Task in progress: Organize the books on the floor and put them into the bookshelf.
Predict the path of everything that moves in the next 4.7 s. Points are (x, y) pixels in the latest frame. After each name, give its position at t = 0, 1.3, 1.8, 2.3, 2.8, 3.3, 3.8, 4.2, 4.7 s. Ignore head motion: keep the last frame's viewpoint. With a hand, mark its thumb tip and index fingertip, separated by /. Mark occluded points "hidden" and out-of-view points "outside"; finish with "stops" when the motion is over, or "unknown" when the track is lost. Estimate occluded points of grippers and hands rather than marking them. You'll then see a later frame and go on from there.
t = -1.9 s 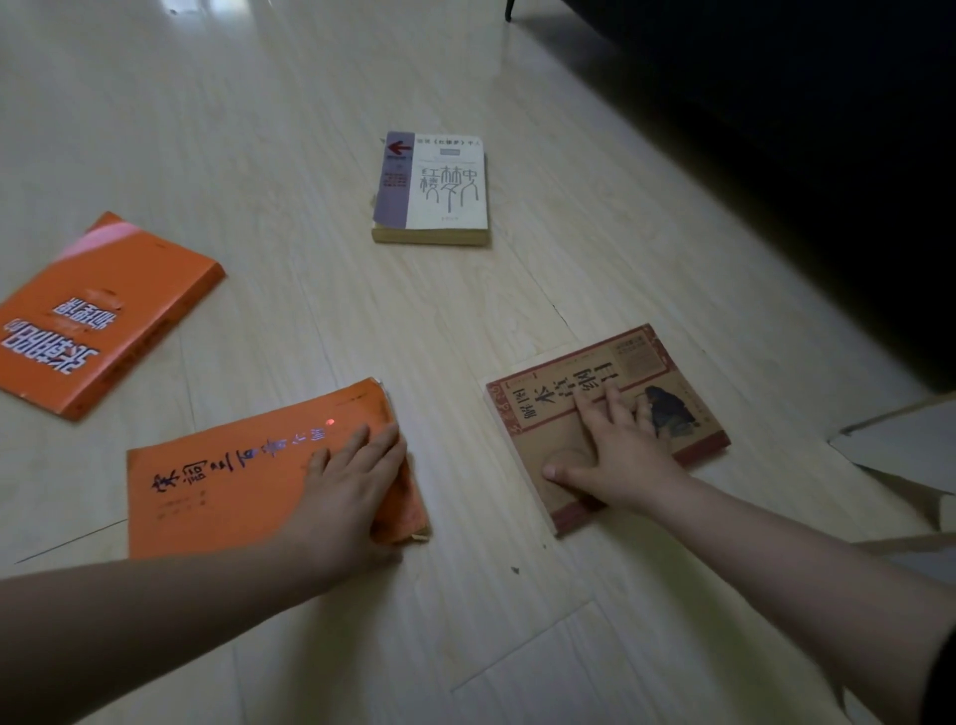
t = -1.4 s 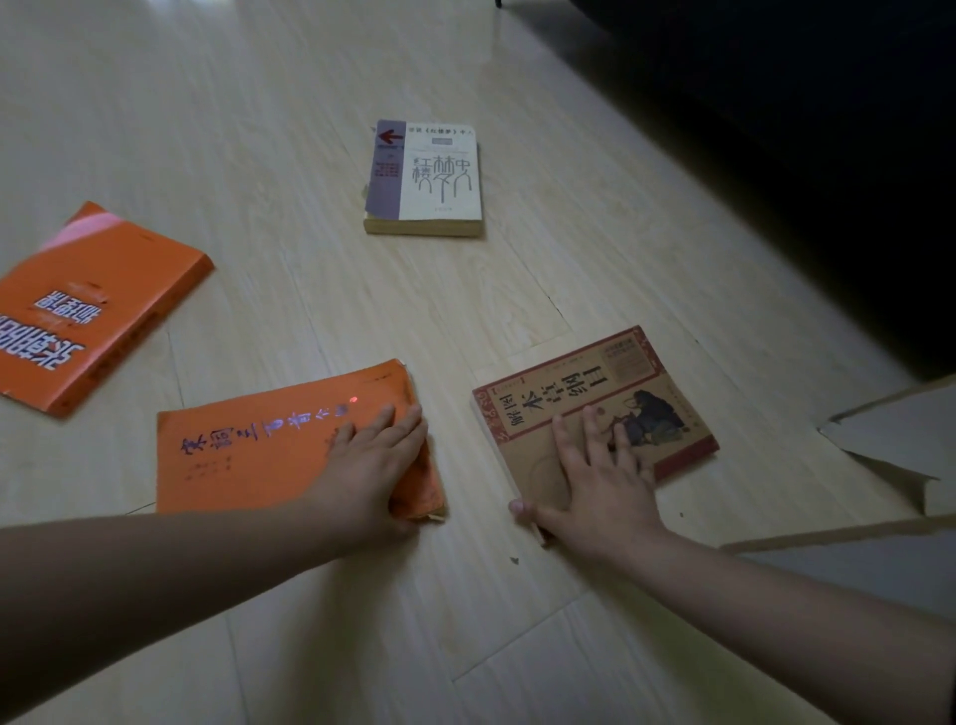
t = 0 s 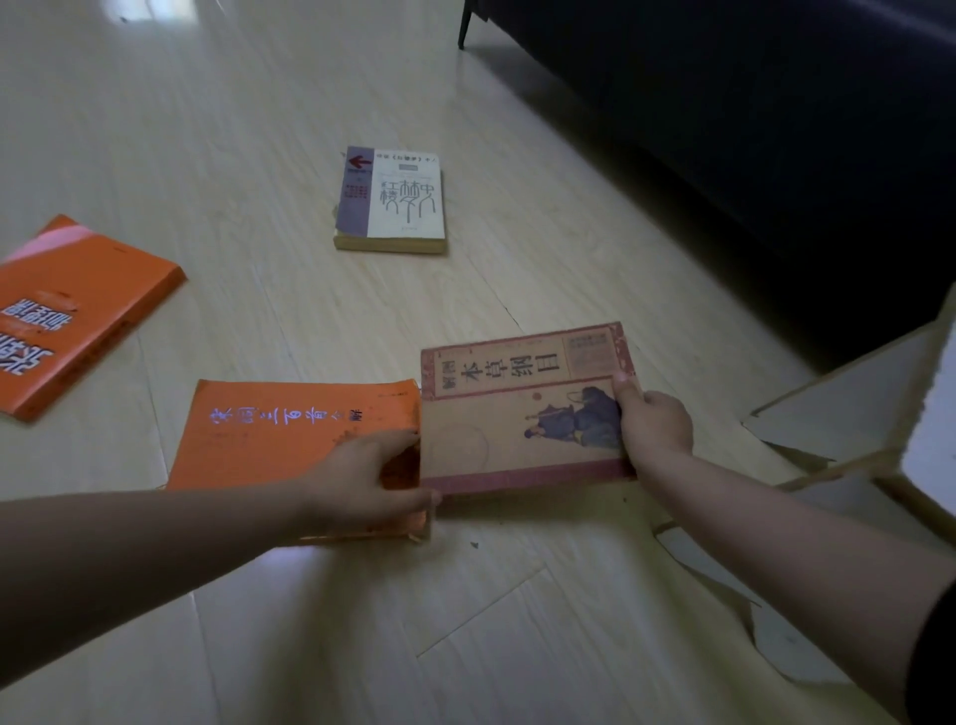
brown book with a robed figure on the cover: (526, 410) (308, 459) (423, 461) (457, 470) (464, 495) (477, 503) (529, 419) (543, 412) (547, 414)
worn orange book with black calligraphy title: (299, 453) hidden hidden hidden hidden hidden (546, 290) (576, 319) (587, 304)
left hand: (443, 496)/(448, 443) (243, 438)/(211, 431) (367, 411)/(347, 368) (407, 462)/(359, 471) (437, 448)/(423, 445) (448, 439)/(418, 460) (475, 399)/(451, 360) (501, 396)/(487, 339) (496, 402)/(490, 358)
right hand: (624, 371)/(617, 415) (400, 457)/(411, 437) (474, 503)/(518, 477) (510, 467)/(537, 453) (476, 479)/(501, 478) (508, 494)/(519, 493) (549, 436)/(585, 395) (561, 431)/(595, 385) (572, 428)/(595, 400)

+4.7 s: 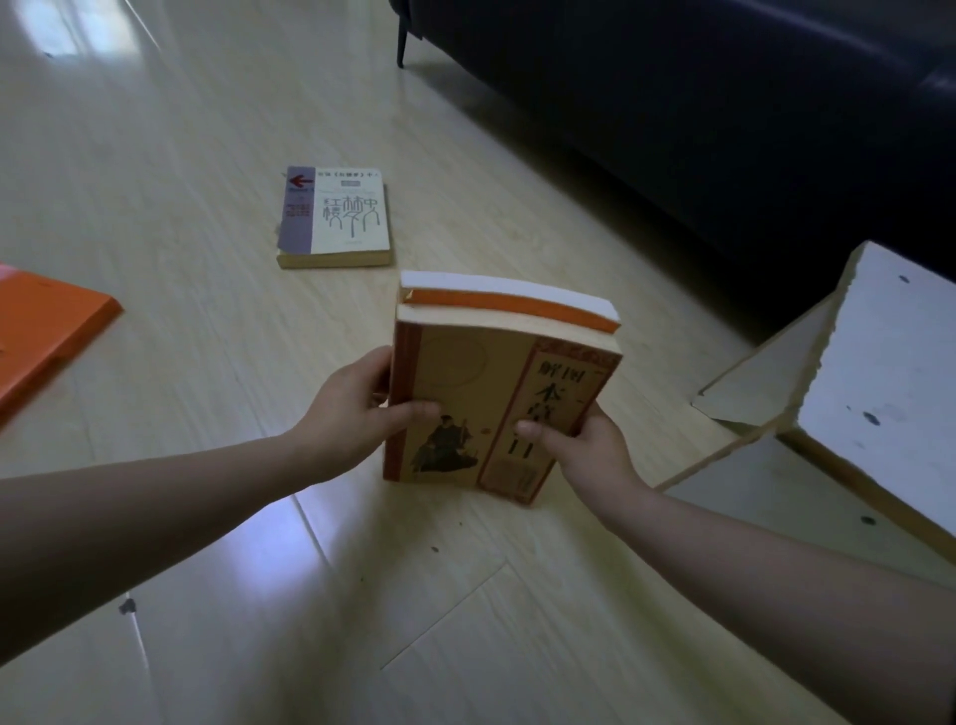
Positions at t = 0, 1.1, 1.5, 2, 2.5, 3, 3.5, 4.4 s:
brown book with a robed figure on the cover: (490, 410) outside outside outside outside outside outside outside
worn orange book with black calligraphy title: (509, 297) hidden hidden outside hidden hidden hidden hidden
left hand: (436, 402)/(429, 360) outside/(913, 145) outside outside outside outside outside outside
right hand: (515, 421)/(537, 392) outside outside outside outside unknown

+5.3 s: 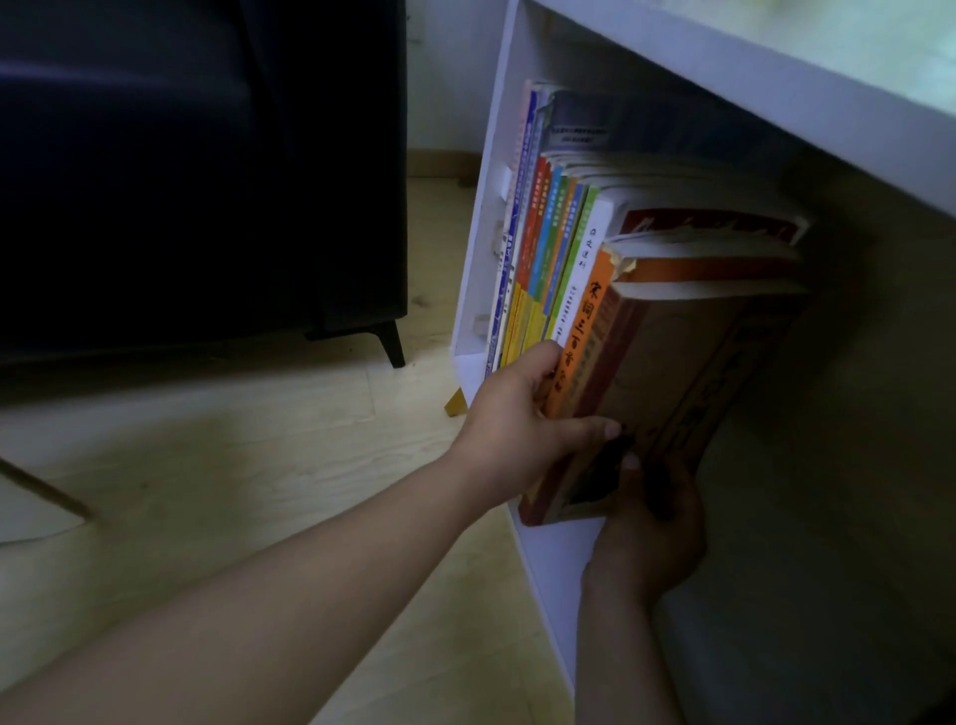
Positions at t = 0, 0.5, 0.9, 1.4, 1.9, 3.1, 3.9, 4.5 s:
brown book with a robed figure on the cover: (657, 392) (660, 381) (672, 375) (665, 373) (671, 386) hidden hidden hidden
worn orange book with black calligraphy title: (586, 321) (594, 322) (614, 321) (584, 323) (580, 347) hidden hidden hidden
left hand: (623, 428)/(581, 375) (621, 419)/(587, 370) (625, 412)/(586, 374) (603, 404)/(548, 398) (539, 423)/(507, 404) unknown
right hand: (625, 455)/(660, 445) (633, 442)/(662, 435) (640, 435)/(667, 427) (626, 435)/(654, 426) (608, 464)/(638, 443) unknown

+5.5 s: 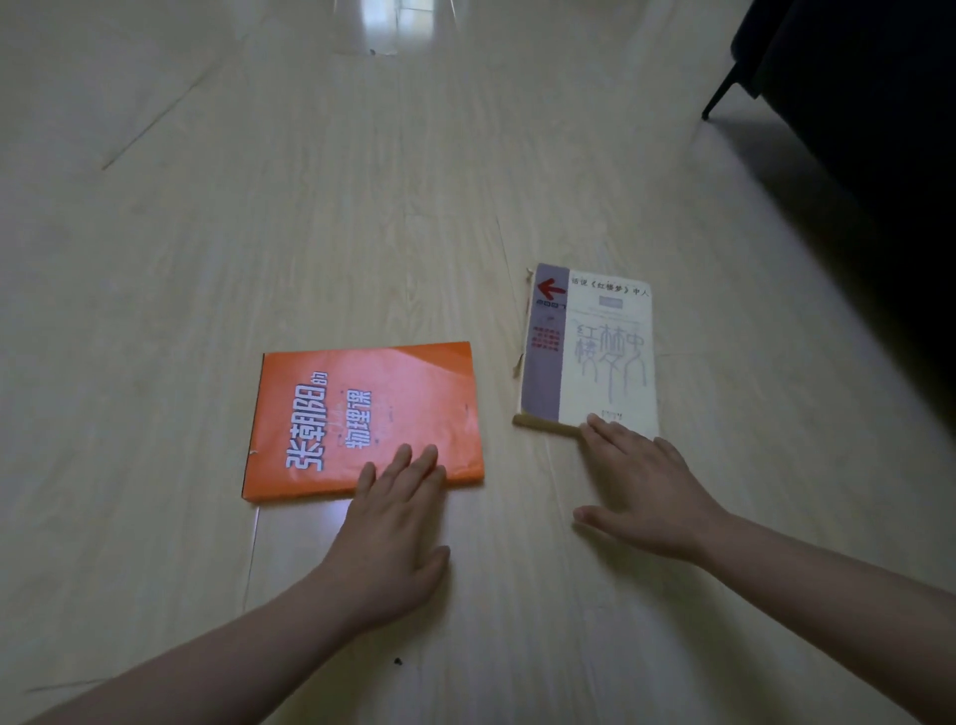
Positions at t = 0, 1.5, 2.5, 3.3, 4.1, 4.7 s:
glossy orange physics book with white title: (366, 419) (429, 459) (438, 526) (635, 488) (651, 493) outside
white and purple book with a red arrow: (589, 353) (605, 435) (621, 472) hidden hidden hidden
left hand: (440, 561)/(427, 494) (458, 583)/(469, 458) (392, 490)/(360, 468) (567, 517)/(521, 487) (582, 483)/(563, 487) (713, 543)/(639, 538)
right hand: (569, 506)/(583, 413) (561, 530)/(574, 435) (482, 516)/(493, 514) (675, 470)/(667, 480) (658, 464)/(648, 485) (875, 557)/(821, 617)

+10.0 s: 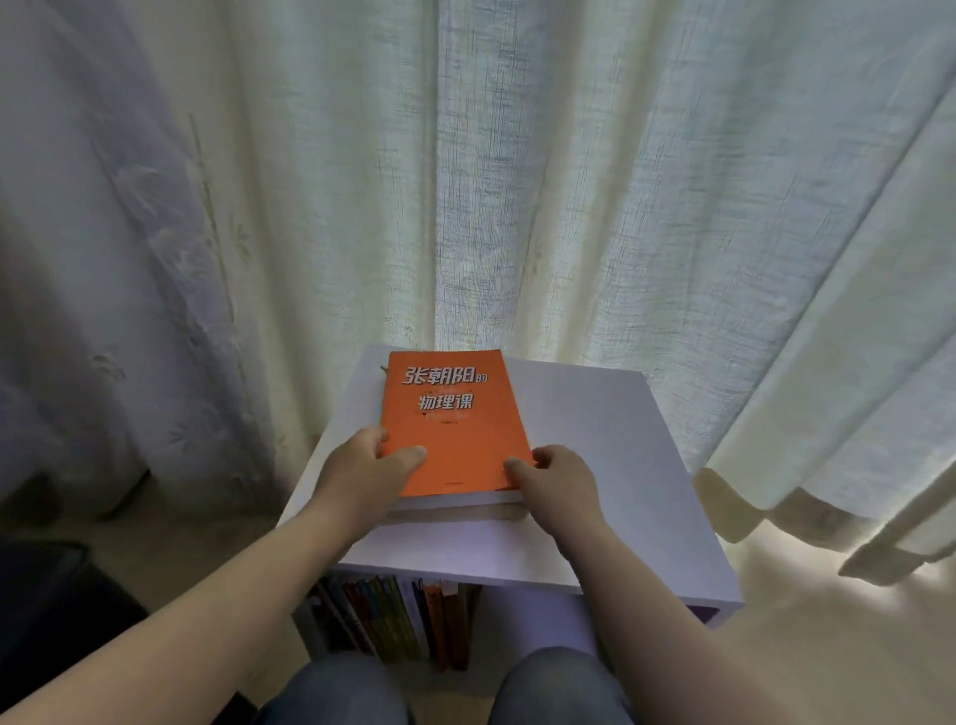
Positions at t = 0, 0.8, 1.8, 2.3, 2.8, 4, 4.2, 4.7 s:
glossy orange physics book with white title: (451, 423) (641, 489) (649, 497) (648, 501) (644, 506) (616, 529) (655, 533) (691, 544)
left hand: (420, 434)/(412, 433) (609, 524)/(600, 497) (639, 529)/(633, 508) (622, 523)/(620, 511) (600, 461)/(621, 483) (541, 476)/(545, 440) (609, 455)/(600, 441) (646, 457)/(640, 450)
right hand: (513, 454)/(523, 459) (708, 563)/(703, 577) (726, 550)/(716, 568) (701, 535)/(703, 564) (687, 522)/(704, 521) (726, 541)/(690, 544) (789, 563)/(746, 561) (830, 535)/(772, 552)

